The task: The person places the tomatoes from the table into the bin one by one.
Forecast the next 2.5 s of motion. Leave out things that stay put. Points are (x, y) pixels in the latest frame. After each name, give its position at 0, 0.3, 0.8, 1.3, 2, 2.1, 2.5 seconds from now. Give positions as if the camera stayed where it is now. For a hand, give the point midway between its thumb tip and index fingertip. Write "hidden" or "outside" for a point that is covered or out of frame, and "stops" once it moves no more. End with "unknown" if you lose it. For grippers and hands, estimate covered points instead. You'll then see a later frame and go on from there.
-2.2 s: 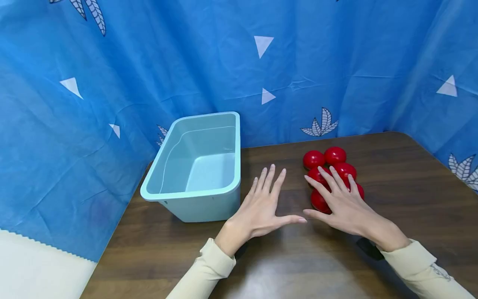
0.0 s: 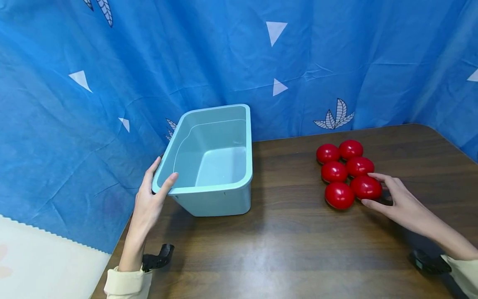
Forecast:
red tomato: (366, 188) (365, 187) (365, 187) (365, 188) (374, 183) (372, 179) (343, 153)
right hand: (369, 190) (369, 189) (366, 189) (366, 189) (377, 182) (375, 179) (348, 151)

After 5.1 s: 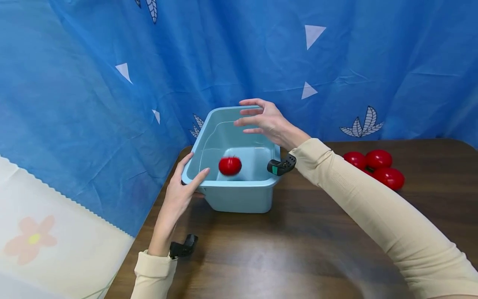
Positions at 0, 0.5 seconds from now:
right hand: (237, 111) (252, 106)

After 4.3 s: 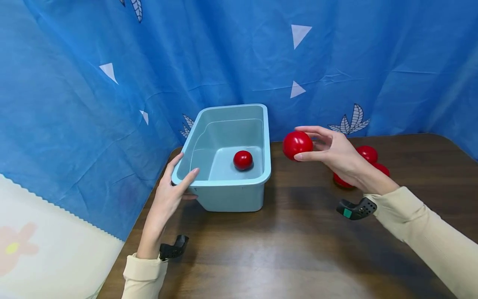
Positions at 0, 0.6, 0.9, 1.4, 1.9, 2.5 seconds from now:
red tomato: (297, 145) (237, 122) (227, 119) (227, 119) (230, 122) (210, 179)
right hand: (297, 141) (235, 118) (224, 114) (224, 114) (225, 117) (229, 113)

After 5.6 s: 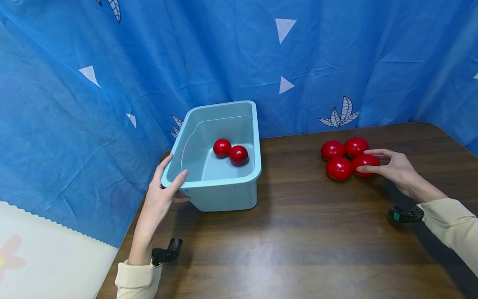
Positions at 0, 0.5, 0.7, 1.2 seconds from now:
red tomato: (366, 165) (362, 153) (347, 146) (282, 125)
right hand: (367, 159) (361, 147) (346, 139) (280, 118)

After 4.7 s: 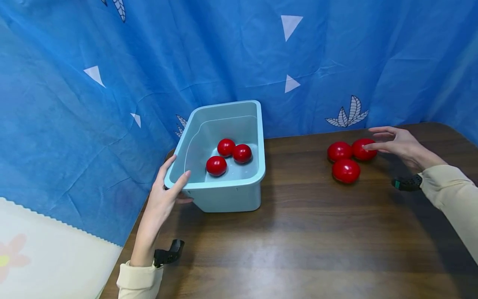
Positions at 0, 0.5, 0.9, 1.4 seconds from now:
red tomato: (364, 149) (364, 148) (365, 148) (355, 127)
right hand: (371, 136) (364, 143) (366, 142) (353, 119)

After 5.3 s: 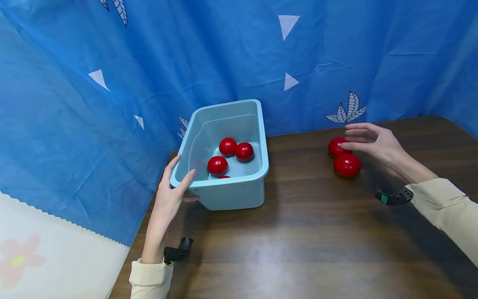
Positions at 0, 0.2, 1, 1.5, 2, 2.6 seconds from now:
red tomato: (347, 165) (347, 165) (347, 165) (347, 162) (337, 146) (266, 112)
right hand: (346, 135) (354, 146) (348, 160) (349, 158) (337, 139) (266, 106)

